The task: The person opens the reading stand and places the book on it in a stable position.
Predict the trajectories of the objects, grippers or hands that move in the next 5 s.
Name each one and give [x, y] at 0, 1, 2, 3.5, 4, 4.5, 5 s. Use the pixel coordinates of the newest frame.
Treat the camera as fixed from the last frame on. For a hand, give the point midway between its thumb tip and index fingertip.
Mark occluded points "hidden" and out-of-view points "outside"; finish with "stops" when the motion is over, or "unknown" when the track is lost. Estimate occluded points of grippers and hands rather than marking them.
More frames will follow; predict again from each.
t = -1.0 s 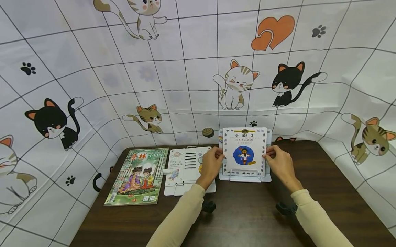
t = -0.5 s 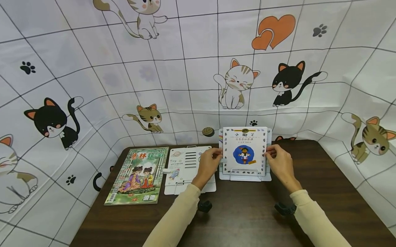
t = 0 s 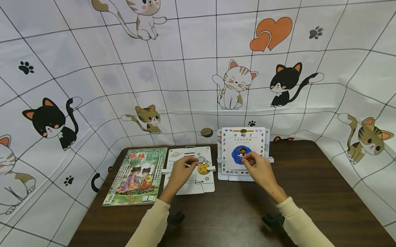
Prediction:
left hand: [196, 161] [174, 185] [173, 187] [170, 180] [167, 162] stops
right hand: [240, 159] [200, 184] [201, 186] [199, 178] [198, 161] [201, 163] [200, 165]

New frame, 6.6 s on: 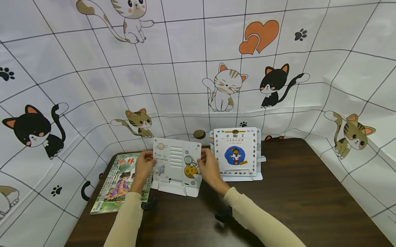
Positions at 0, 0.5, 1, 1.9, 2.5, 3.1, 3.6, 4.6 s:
white reading stand with space cartoons: [177, 165] [175, 165] [172, 168] [167, 172] [167, 171] [167, 165] [169, 162] [171, 163]
left hand: [153, 155] [152, 153] [156, 146] [160, 148] [166, 169] [159, 164] [154, 161] [154, 162]
right hand: [197, 155] [194, 159] [182, 168] [166, 176] [167, 175] [200, 171] [199, 174] [193, 169]

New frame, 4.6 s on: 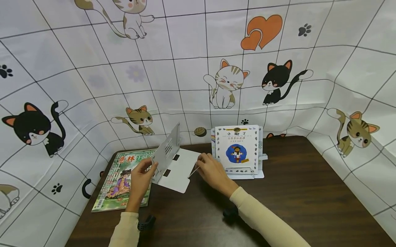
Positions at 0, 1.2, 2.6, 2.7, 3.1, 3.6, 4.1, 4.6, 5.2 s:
white reading stand with space cartoons: [172, 161] [176, 162] [180, 167] [181, 167] [181, 166] [181, 166] [182, 167] [182, 164] [182, 163]
left hand: [155, 161] [157, 163] [164, 170] [165, 171] [166, 172] [165, 172] [171, 152] [189, 143] [194, 138]
right hand: [194, 167] [193, 165] [191, 166] [191, 166] [191, 166] [191, 165] [178, 178] [166, 180] [167, 174]

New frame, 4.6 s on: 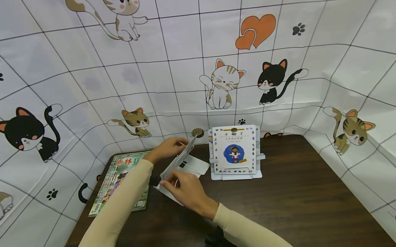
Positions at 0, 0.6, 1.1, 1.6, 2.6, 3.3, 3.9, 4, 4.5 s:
left hand: [186, 144] [191, 139] [181, 137] [166, 139] [155, 151] [155, 156] [155, 157] [155, 156] [150, 157]
right hand: [163, 183] [164, 176] [178, 175] [193, 160] [197, 161] [198, 151] [198, 145] stops

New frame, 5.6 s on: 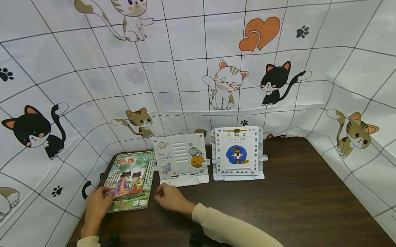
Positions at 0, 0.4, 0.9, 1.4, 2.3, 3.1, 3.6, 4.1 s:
green illustrated magazine: [127, 181] [129, 181] [129, 181] [125, 179] [118, 169] [140, 146] [158, 137] [171, 131]
left hand: [109, 190] [105, 189] [105, 191] [100, 192] [94, 185] [118, 163] [135, 152] [148, 145]
right hand: [154, 194] [150, 192] [151, 193] [150, 190] [148, 178] [170, 154] [186, 146] [198, 141]

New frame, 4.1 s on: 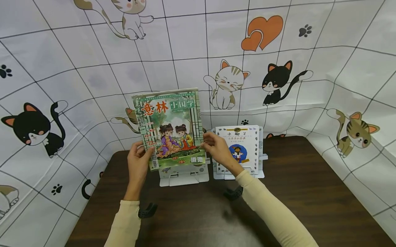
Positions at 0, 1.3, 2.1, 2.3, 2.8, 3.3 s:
green illustrated magazine: [171, 130] [172, 133] [175, 140] [175, 141] [177, 145] hidden
left hand: [148, 143] [153, 145] [153, 151] [153, 152] [155, 155] unknown
right hand: [198, 140] [200, 139] [201, 147] [201, 149] [203, 151] unknown

